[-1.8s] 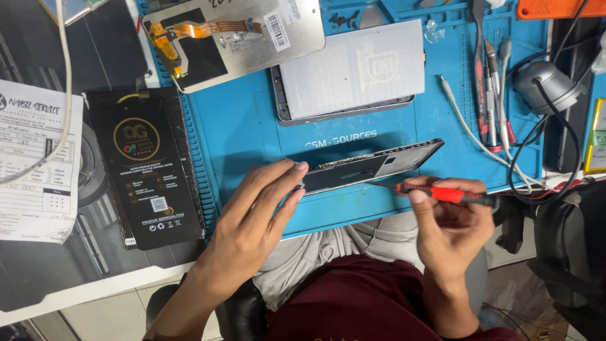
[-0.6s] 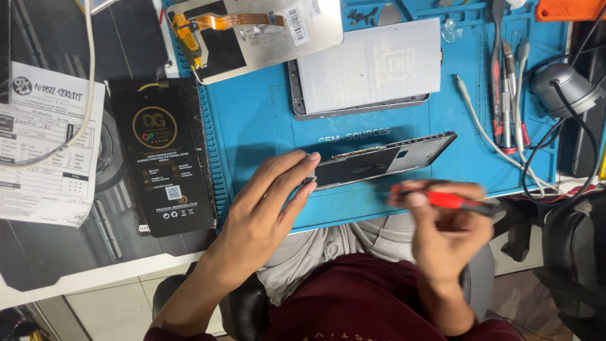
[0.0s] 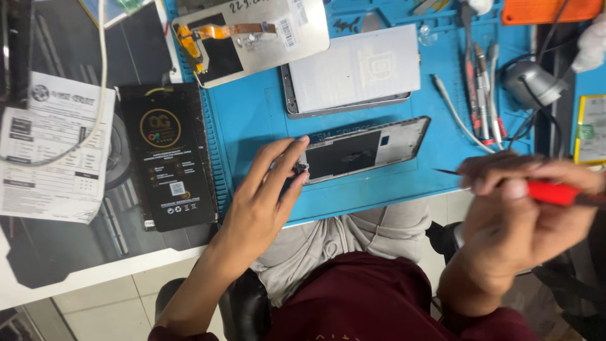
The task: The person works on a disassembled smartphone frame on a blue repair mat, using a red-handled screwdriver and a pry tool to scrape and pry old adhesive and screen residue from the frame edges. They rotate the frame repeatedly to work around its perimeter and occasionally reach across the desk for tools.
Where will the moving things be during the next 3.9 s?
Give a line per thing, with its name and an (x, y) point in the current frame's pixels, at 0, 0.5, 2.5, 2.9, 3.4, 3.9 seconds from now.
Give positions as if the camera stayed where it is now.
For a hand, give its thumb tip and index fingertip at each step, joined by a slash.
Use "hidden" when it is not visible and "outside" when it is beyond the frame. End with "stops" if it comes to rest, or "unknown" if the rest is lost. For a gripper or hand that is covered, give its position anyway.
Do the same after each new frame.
red-handled screwdriver: (542, 190) hidden (411, 7) (363, 231) (361, 236) (413, 243)
black and red toothbrush: (470, 74) (470, 74) hidden (349, 199) (348, 202) (399, 209)
left hand: (308, 180)/(306, 139) (307, 173)/(309, 130) (317, 196)/(307, 127) (304, 199)/(302, 131) (304, 179)/(303, 135) (309, 191)/(304, 142)

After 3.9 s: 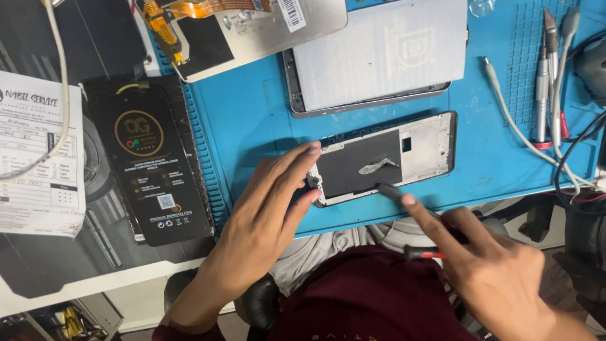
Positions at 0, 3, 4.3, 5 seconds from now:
red-handled screwdriver: (436, 254) hidden (436, 260) (487, 229)
black and red toothbrush: (421, 210) hidden (412, 201) (468, 179)

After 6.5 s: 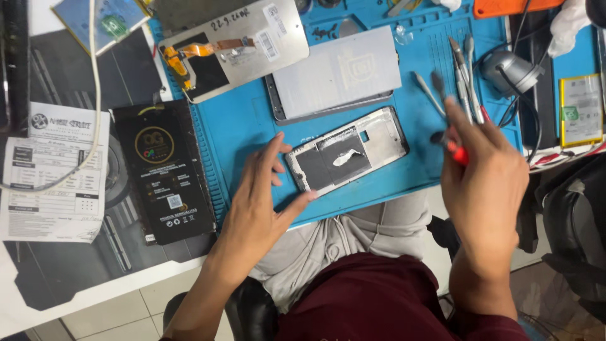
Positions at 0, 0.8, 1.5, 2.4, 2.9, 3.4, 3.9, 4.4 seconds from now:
smartphone frame: (347, 152) (355, 151) (359, 153) (356, 159) (362, 196) (359, 162) stops
red-handled screwdriver: (460, 154) (476, 40) (476, 169) (483, 179) (476, 178) (475, 174) stops
black and red toothbrush: (445, 102) (442, 96) (439, 91) stops
left hand: (314, 200)/(276, 131) (313, 200)/(300, 142) (305, 197)/(297, 145) (300, 205)/(290, 157) (295, 208)/(303, 163) (297, 201)/(302, 157) (292, 199)/(303, 157) (290, 199)/(302, 155)
right hand: (448, 144)/(447, 106) (458, 28)/(433, 31) (436, 171)/(470, 163) (445, 174)/(482, 175) (438, 177)/(464, 174) (449, 172)/(474, 168) (448, 171)/(472, 168) (442, 171)/(466, 168)

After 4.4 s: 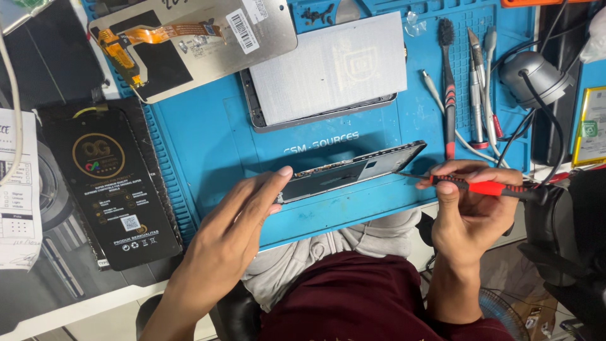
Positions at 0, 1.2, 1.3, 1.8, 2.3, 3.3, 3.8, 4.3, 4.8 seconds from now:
red-handled screwdriver: (475, 186) (421, 188) (444, 179) (420, 183) (397, 189) (395, 190) (404, 190) stops
left hand: (271, 210)/(285, 166) (273, 206)/(284, 161) (273, 205)/(283, 161) (269, 206)/(283, 160) (263, 202)/(282, 158) stops
right hand: (441, 180)/(468, 178) (400, 183)/(420, 175) (412, 171)/(439, 161) (400, 178)/(460, 167) (380, 187)/(436, 179) (368, 187)/(422, 187) (385, 185)/(438, 189) (379, 188)/(434, 195) (385, 188)/(439, 194)

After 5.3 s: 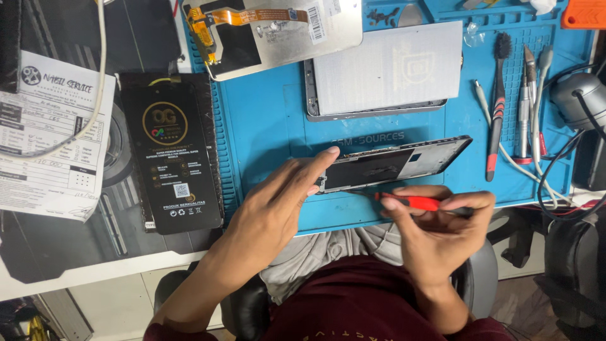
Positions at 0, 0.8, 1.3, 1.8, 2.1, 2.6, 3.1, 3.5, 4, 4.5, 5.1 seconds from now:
red-handled screwdriver: (415, 201) (427, 199) (428, 196) (440, 192) (431, 191) (407, 188) (408, 189) (397, 193) (391, 195) (399, 191) (391, 196)
right hand: (392, 197)/(447, 199) (405, 192)/(458, 198) (405, 190)/(457, 195) (419, 183)/(472, 190) (409, 184)/(462, 189) (384, 185)/(439, 180) (387, 185)/(441, 180) (375, 189)/(428, 185) (371, 193)/(425, 189) (374, 192)/(430, 185) (372, 196)/(428, 192)

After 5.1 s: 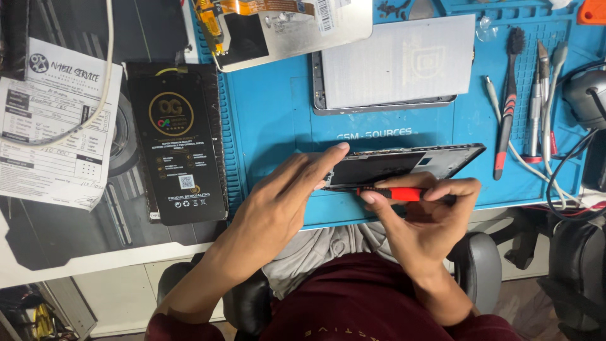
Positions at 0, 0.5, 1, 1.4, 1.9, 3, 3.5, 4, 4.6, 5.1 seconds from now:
smartphone frame: (403, 167) (401, 163) (401, 163) (400, 164) (398, 161) (400, 164) (399, 161) (397, 159) stops
red-handled screwdriver: (397, 193) (406, 193) (404, 197) (397, 199) (409, 198) (390, 203) (391, 202) (389, 204) (376, 212) (361, 217)
left hand: (312, 185)/(339, 142) (310, 184)/(337, 139) (309, 184)/(336, 139) (311, 184)/(336, 140) (311, 183)/(335, 138) (321, 182)/(334, 137) (322, 181)/(333, 137) (322, 180)/(332, 136) (322, 177)/(330, 132) (322, 173)/(329, 129)
right hand: (377, 193)/(435, 190) (382, 194)/(439, 192) (383, 196)/(438, 196) (380, 198)/(437, 200) (381, 197)/(437, 199) (366, 199)/(421, 203) (369, 197)/(423, 203) (366, 198)/(419, 207) (365, 215)/(381, 203) (358, 212)/(370, 205)

